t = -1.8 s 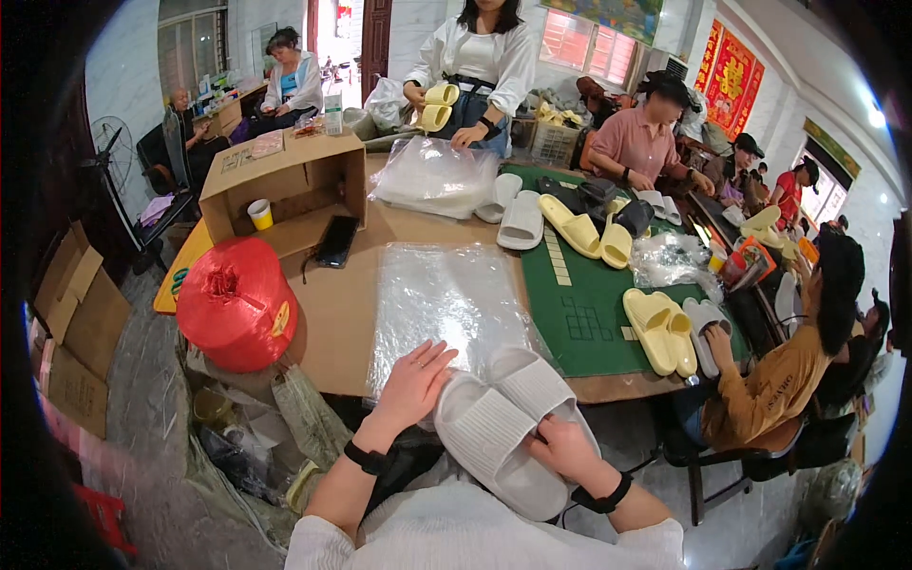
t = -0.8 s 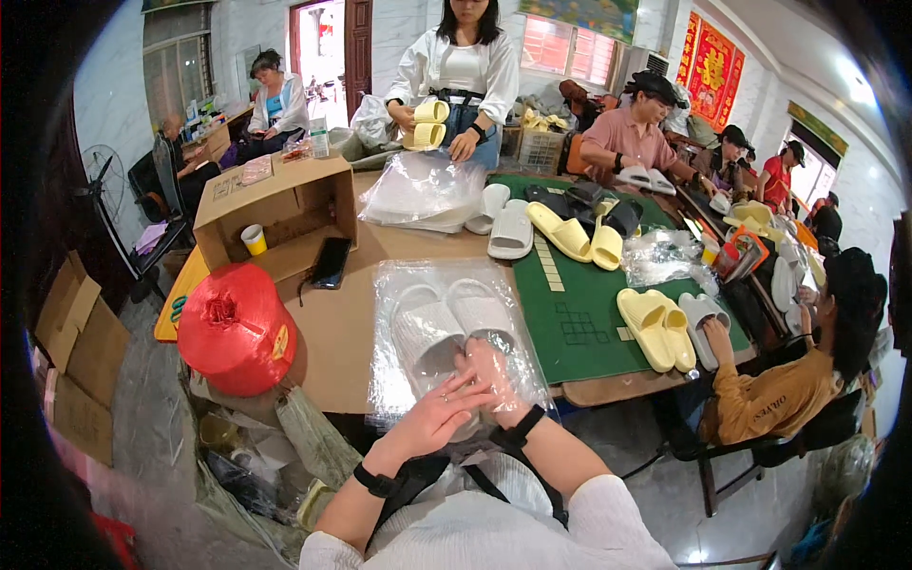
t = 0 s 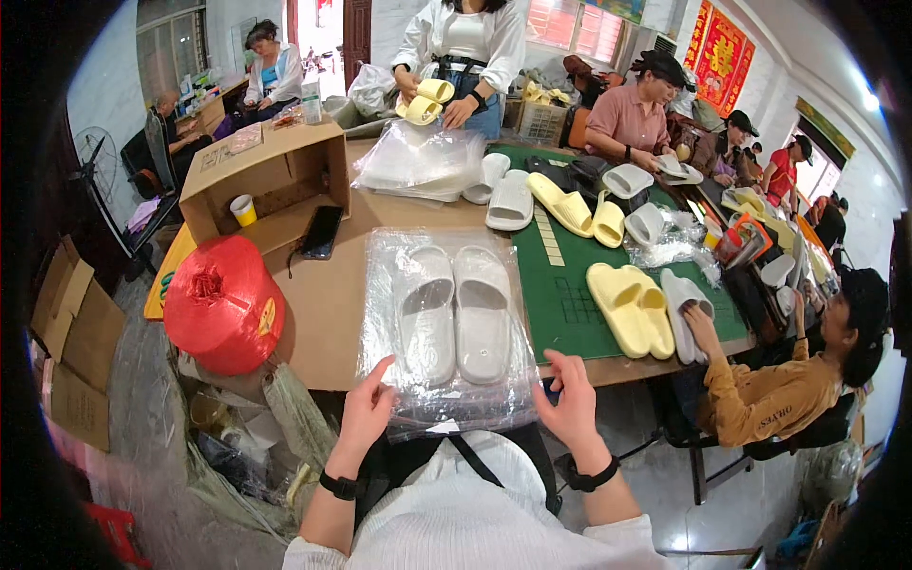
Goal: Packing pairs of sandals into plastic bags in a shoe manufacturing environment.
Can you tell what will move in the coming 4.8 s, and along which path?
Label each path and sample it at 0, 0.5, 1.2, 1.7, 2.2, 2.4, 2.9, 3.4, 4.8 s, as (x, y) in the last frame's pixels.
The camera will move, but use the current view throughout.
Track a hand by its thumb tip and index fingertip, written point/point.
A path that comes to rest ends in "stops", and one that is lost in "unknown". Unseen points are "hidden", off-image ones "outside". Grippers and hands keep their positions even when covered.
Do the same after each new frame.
left hand: (391, 394)/(390, 361) (378, 397)/(390, 383) (394, 406)/(395, 406) (383, 378)/(382, 391) (390, 380)/(386, 369) (429, 394)/(429, 367) unknown
right hand: (533, 387)/(549, 354) (542, 400)/(537, 366) (533, 391)/(532, 389) (507, 369)/(514, 352) (436, 400)/(434, 369) (437, 400)/(434, 370) (479, 389)/(491, 358) (457, 391)/(468, 358) (482, 385)/(489, 356)

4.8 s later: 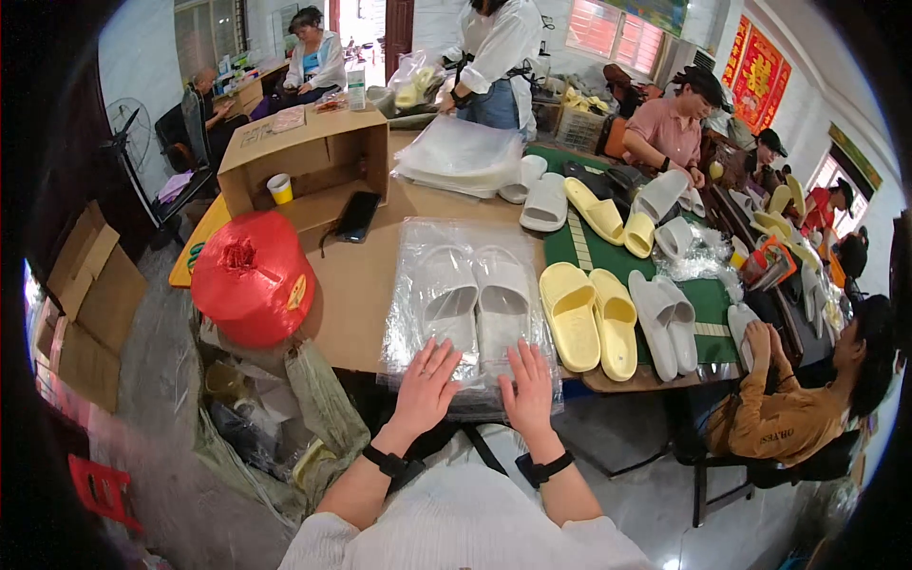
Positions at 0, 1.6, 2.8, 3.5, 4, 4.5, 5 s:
pair of light grey sandals: (475, 306) (467, 290) (406, 308) (287, 433) (284, 402) hidden hidden
clear plastic bag: (470, 304) (464, 294) (409, 311) (289, 435) (284, 402) hidden hidden
left hand: (456, 384)/(457, 355) (423, 372)/(424, 347) (385, 398)/(383, 372) (285, 454)/(287, 447) (337, 407)/(340, 410) (418, 399)/(405, 358) (442, 391)/(442, 359)
right hand: (502, 379)/(512, 351) (511, 398)/(531, 363) (491, 424)/(504, 381) (510, 394)/(516, 373) (505, 401)/(513, 376) (499, 401)/(506, 374) (582, 355)/(603, 337)

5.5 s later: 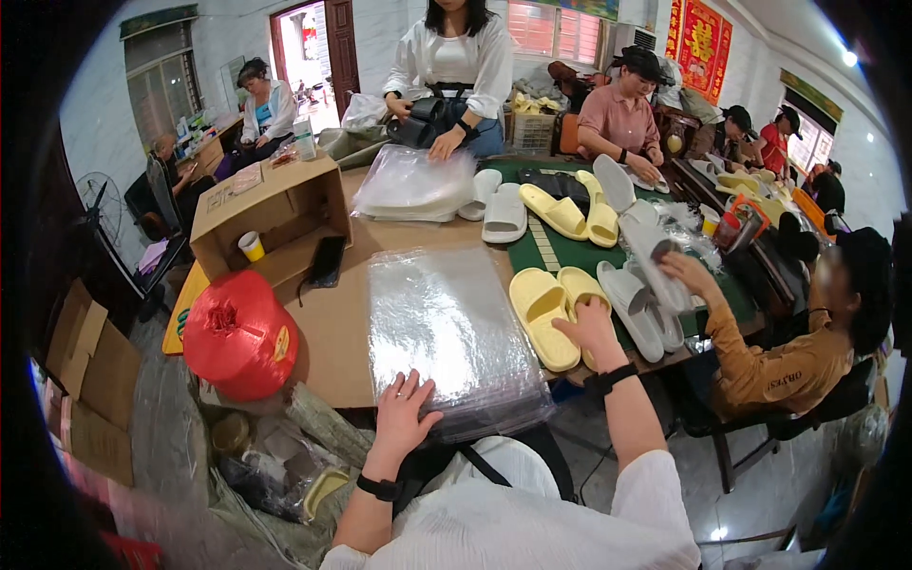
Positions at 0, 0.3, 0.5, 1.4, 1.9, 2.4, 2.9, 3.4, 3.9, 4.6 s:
pair of yellow sandals: (561, 313) (557, 315) (548, 317) (587, 361) (584, 364) (498, 423) (488, 394) (453, 333) (448, 339) (448, 339)
left hand: (440, 414)/(430, 383) (441, 414)/(432, 383) (442, 414)/(433, 383) (457, 419)/(456, 389) (434, 383)/(443, 379) (437, 376)/(443, 361) (488, 415)/(504, 390) (460, 433)/(477, 409) (377, 410)/(387, 415) (388, 430)/(392, 431)
right hand: (556, 325)/(580, 309) (557, 309)/(569, 315) (558, 312)/(568, 321) (599, 367)/(584, 367) (586, 376)/(578, 371) (523, 432)/(528, 427) (496, 406)/(503, 403) (448, 330)/(459, 325) (561, 464)/(550, 468) (553, 389)/(552, 393)

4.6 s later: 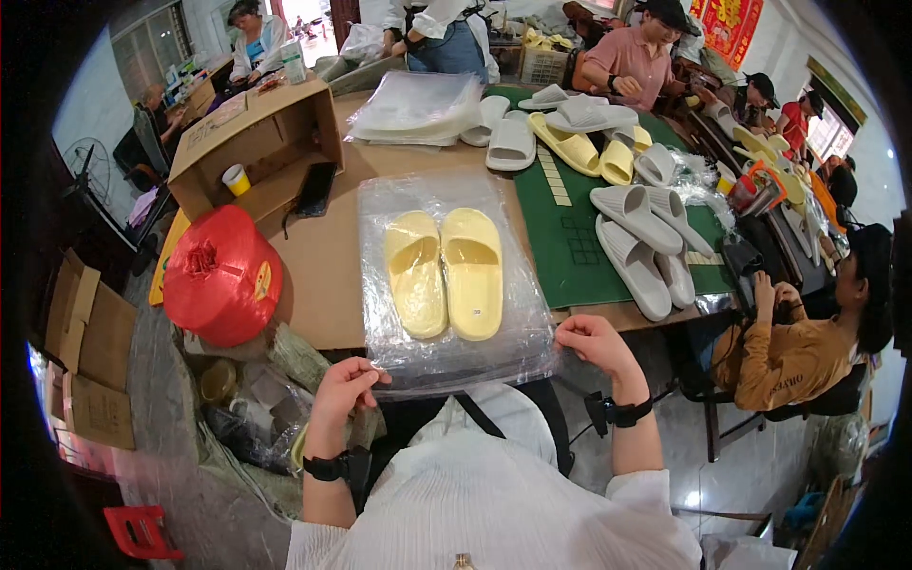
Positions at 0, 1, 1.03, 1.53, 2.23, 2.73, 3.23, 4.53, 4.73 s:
pair of yellow sandals: (443, 274) (444, 288) (444, 287) (436, 302) (441, 296) (445, 285) (394, 282) (267, 400) (253, 383)
clear plastic bag: (450, 282) (445, 279) (446, 279) (439, 287) (443, 293) (445, 285) (399, 287) (266, 403) (254, 385)
left hand: (376, 374)/(380, 375) (384, 372)/(376, 379) (384, 370)/(375, 379) (391, 378)/(385, 355) (413, 378)/(412, 357) (423, 370)/(424, 342) (412, 358)/(405, 333) (276, 424)/(273, 418) (242, 389)/(246, 393)
right hand: (557, 335)/(555, 339) (557, 334)/(558, 330) (549, 336)/(553, 330) (526, 356)/(532, 324) (501, 373)/(499, 347) (498, 349)/(501, 326) (490, 358)/(487, 314) (492, 334)/(489, 305) (496, 334)/(495, 307)

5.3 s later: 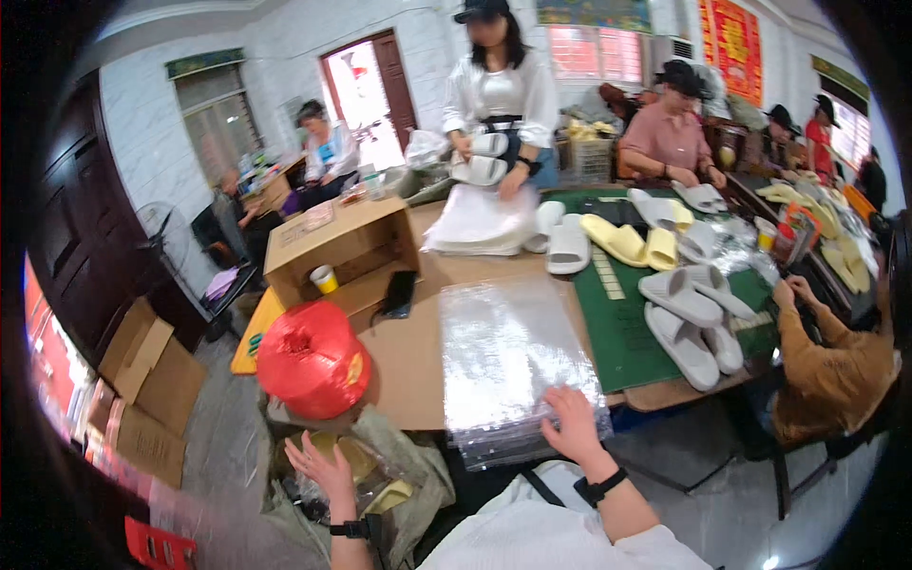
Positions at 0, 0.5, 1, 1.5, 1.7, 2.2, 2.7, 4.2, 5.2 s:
pair of light grey sandals: (693, 295) (693, 295) (693, 295) (687, 275) (645, 274) (533, 348) (541, 344) (630, 390) (610, 407)
left hand: (337, 450)/(304, 436) (494, 426)/(494, 400) (496, 425)/(493, 401) (496, 426)/(494, 402) (497, 425)/(494, 402) (498, 425)/(494, 400) (499, 425)/(496, 399) (518, 433)/(508, 396) (501, 401)/(504, 398)
right hand: (548, 421)/(550, 398) (544, 420)/(546, 396) (680, 344)/(688, 343) (699, 308)/(700, 309) (676, 316)/(677, 314) (550, 409)/(555, 405) (572, 337)/(575, 314) (638, 395)/(638, 397) (621, 413)/(624, 399)

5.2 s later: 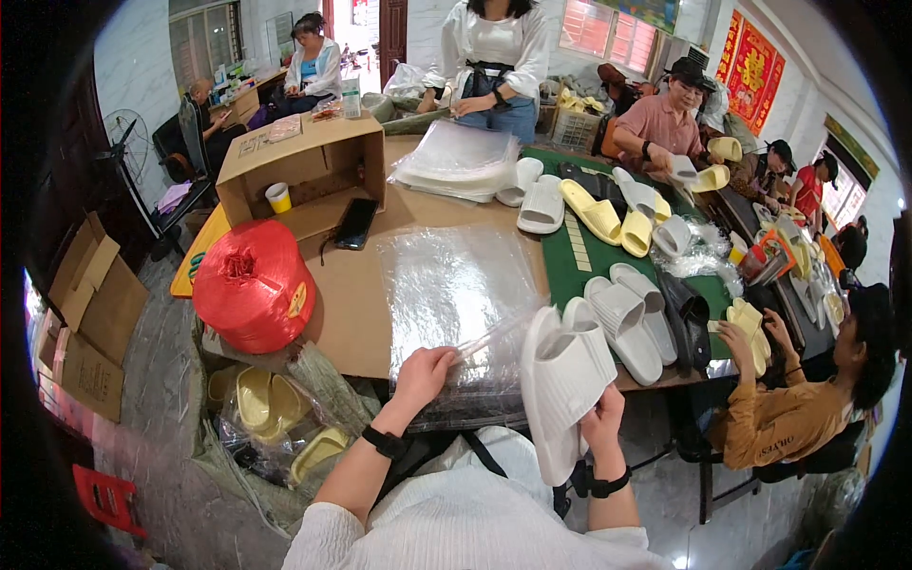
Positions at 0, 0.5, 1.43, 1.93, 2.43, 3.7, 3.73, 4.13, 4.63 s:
pair of light grey sandals: (567, 382) (576, 382) (516, 412) (490, 362) (475, 303) (478, 316) stops
clear plastic bag: (459, 313) (463, 307) (465, 305) (481, 318) (476, 311) (475, 322) stops
left hand: (452, 356)/(454, 353) (453, 360)/(453, 356) (463, 365)/(469, 357) (486, 394)/(501, 385) (457, 386)/(471, 382) (403, 383)/(409, 363) (403, 382)/(409, 363) (395, 392)/(396, 360) (411, 363)/(416, 379)
right hand: (579, 390)/(583, 376) (583, 390)/(588, 375) (525, 419)/(535, 414) (498, 375)/(509, 369) (473, 303)/(483, 305) (485, 386)/(510, 352) (486, 386)/(511, 351) (500, 405)/(510, 370) (557, 361)/(548, 372)

